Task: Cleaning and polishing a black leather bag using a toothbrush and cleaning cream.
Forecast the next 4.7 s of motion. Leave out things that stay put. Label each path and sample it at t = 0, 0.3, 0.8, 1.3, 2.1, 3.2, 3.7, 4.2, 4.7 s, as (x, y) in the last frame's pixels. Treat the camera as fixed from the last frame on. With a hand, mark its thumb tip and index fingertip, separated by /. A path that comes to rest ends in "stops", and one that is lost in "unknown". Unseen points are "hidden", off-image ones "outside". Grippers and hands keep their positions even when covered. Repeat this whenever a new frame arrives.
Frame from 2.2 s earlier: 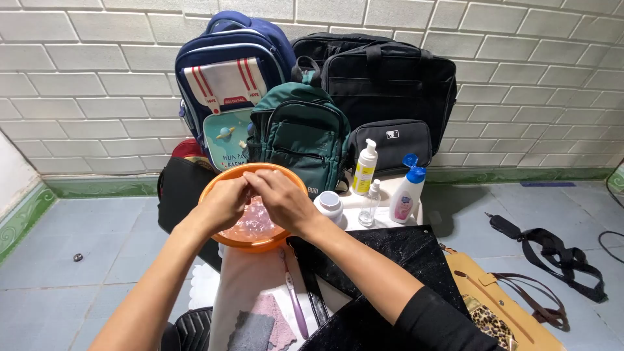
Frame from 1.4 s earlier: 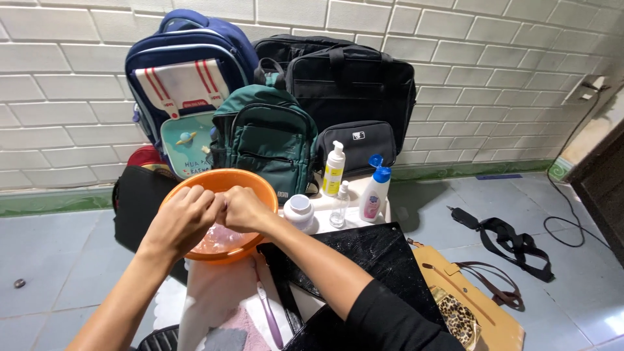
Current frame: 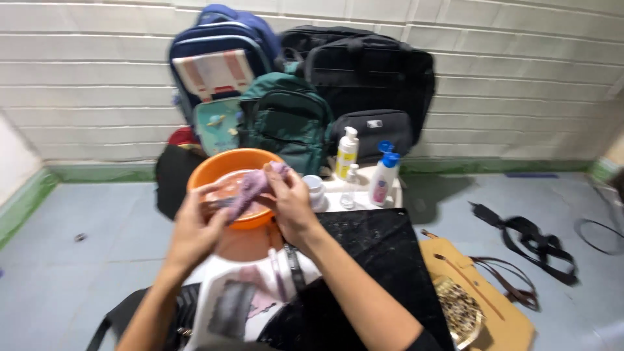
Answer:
pink and grey cleaning cloth: (252, 188) (259, 204) (302, 252) (304, 271) (332, 276) (424, 230) (385, 222) (350, 245) (386, 224)
left hand: (227, 211)/(217, 186) (264, 214)/(258, 197) (294, 252)/(297, 240) (270, 251)/(277, 257) (314, 264)/(322, 255) (312, 272)/(316, 259) (331, 281)/(333, 272) stops
right hand: (264, 162)/(264, 170) (253, 187)/(258, 199) (307, 248)/(318, 235) (323, 265)/(343, 214) (355, 273)/(345, 258) (415, 240)/(418, 222) (367, 243)/(370, 222) (344, 277)/(334, 254) (366, 243)/(373, 220)

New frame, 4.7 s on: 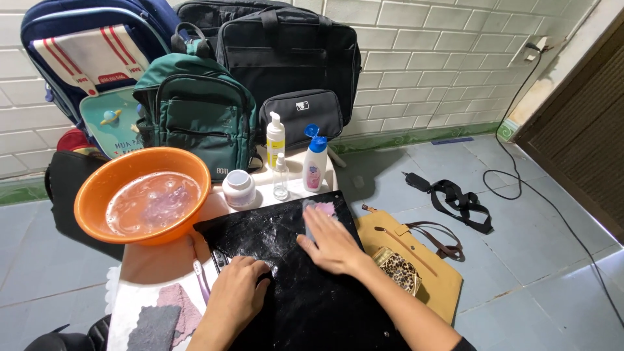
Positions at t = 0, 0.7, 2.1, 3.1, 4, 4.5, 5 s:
pink and grey cleaning cloth: (318, 212) (333, 200) (280, 245) (279, 248) (279, 219) (223, 226) (334, 217)
left hand: (263, 284)/(265, 274) (262, 284)/(262, 274) (259, 283)/(267, 266) (260, 283)/(262, 273) (264, 288)/(267, 274) (257, 289)/(262, 282) (259, 285)/(259, 285)
right hand: (299, 236)/(306, 209) (313, 214)/(320, 194) (272, 263)/(264, 262) (277, 274)/(265, 259) (266, 242)/(259, 223) (231, 246)/(213, 239) (349, 209)/(337, 197)

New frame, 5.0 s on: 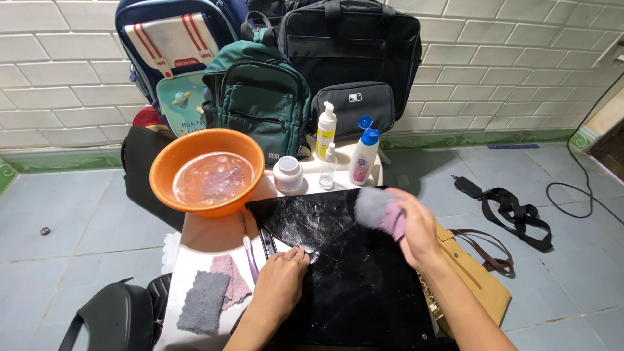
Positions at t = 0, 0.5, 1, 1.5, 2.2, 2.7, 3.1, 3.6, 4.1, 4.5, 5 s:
pink and grey cleaning cloth: (380, 212) (295, 206) (360, 217) (348, 266) (329, 341) (356, 309) (394, 333) (384, 243) (372, 214) (388, 300) (302, 317)
left hand: (300, 268)/(300, 268) (304, 268)/(305, 273) (305, 267)/(303, 264) (307, 266)/(303, 262) (323, 341)/(321, 325) (354, 324)/(362, 305) (373, 325)/(389, 315) (346, 242)/(355, 241) (347, 251)/(352, 235) (347, 254)/(351, 238) outside/(247, 324)
right hand: (398, 205)/(386, 192) (289, 225)/(279, 207) (363, 246)/(342, 230) (359, 295)/(338, 286) (341, 332)/(337, 324) (374, 322)/(369, 272) (397, 333)/(387, 307) (410, 251)/(394, 245) (366, 229)/(373, 208) outside/(383, 297) (301, 348)/(294, 315)

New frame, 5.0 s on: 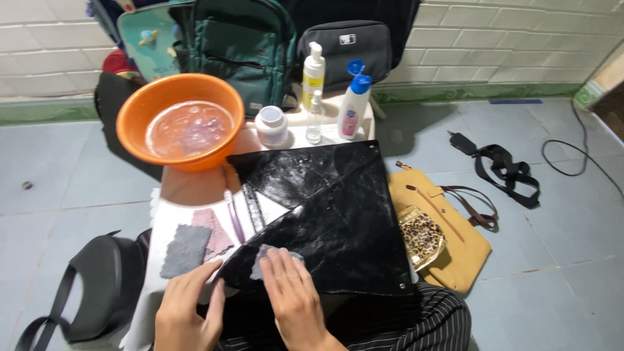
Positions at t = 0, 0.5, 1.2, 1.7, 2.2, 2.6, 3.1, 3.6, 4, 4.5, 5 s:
pink and grey cleaning cloth: (273, 260) (314, 195) (380, 216) (368, 228) (387, 265) (369, 299) (305, 295) (243, 278) (288, 292) (325, 302) (192, 118)
left hand: (219, 291)/(218, 266) (219, 294)/(207, 265) (273, 315)/(277, 304) (328, 305)/(348, 287) (350, 264)/(383, 259) (342, 277)/(374, 292) (281, 288)/(301, 300) (234, 295)/(287, 283) (248, 307)/(288, 285) (319, 326)/(311, 283) (172, 113)/(167, 109)
right hand: (272, 288)/(265, 259) (321, 206)/(313, 188) (390, 235)/(390, 217) (390, 246)/(376, 220) (401, 286)/(386, 266) (387, 310)/(380, 285) (298, 323)/(291, 302) (258, 320)/(239, 283) (312, 319)/(290, 297) (342, 292)/(337, 278) (213, 102)/(202, 94)

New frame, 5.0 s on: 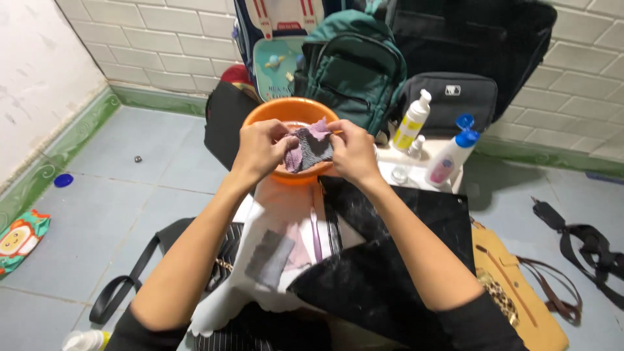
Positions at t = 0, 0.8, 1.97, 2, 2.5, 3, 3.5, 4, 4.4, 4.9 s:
pink and grey cleaning cloth: (309, 147) (291, 130) (296, 142) (296, 143) (294, 121) (293, 156) (288, 113) (280, 120) (282, 129) (279, 124)
left hand: (293, 139)/(290, 135) (269, 115)/(276, 111) (276, 133)/(279, 129) (278, 138)/(281, 132) (275, 106)/(273, 111) (283, 147)/(282, 144) (283, 88)/(285, 89) (281, 117)/(288, 98) (288, 142)/(288, 136) (270, 123)/(275, 141)
right hand: (331, 137)/(324, 128) (320, 137)/(317, 143) (304, 132)/(301, 132) (304, 135)/(299, 135) (309, 104)/(306, 106) (304, 148)/(302, 147) (291, 87)/(287, 88) (279, 145)/(280, 134) (290, 120)/(280, 111) (284, 125)/(281, 119)

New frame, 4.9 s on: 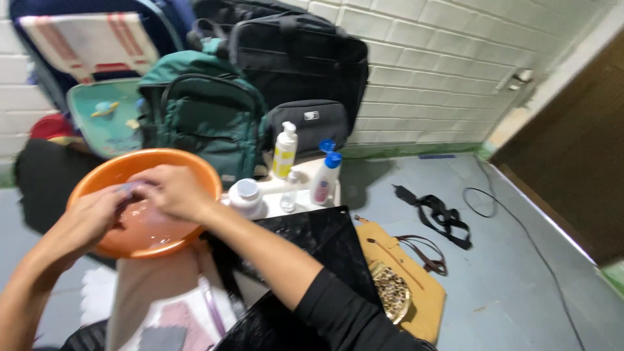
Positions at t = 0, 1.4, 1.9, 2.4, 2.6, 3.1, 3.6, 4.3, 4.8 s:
pink and grey cleaning cloth: (131, 189) (156, 161) (145, 143) (53, 95) (138, 157) (325, 336) (346, 338) (309, 295) (274, 282)
left hand: (117, 191)/(133, 210) (139, 157)/(138, 158) (128, 156)/(115, 161) (41, 121)/(81, 130) (147, 191)/(136, 177) (311, 340)/(316, 327) (315, 291)/(308, 326) outside outside
right hand: (138, 189)/(132, 182) (142, 178)/(163, 180) (174, 165)/(170, 177) (265, 118)/(239, 102) (207, 201)/(205, 175) (338, 336)/(327, 342) (373, 330)/outside (300, 327)/(298, 283) (277, 314)/(256, 284)

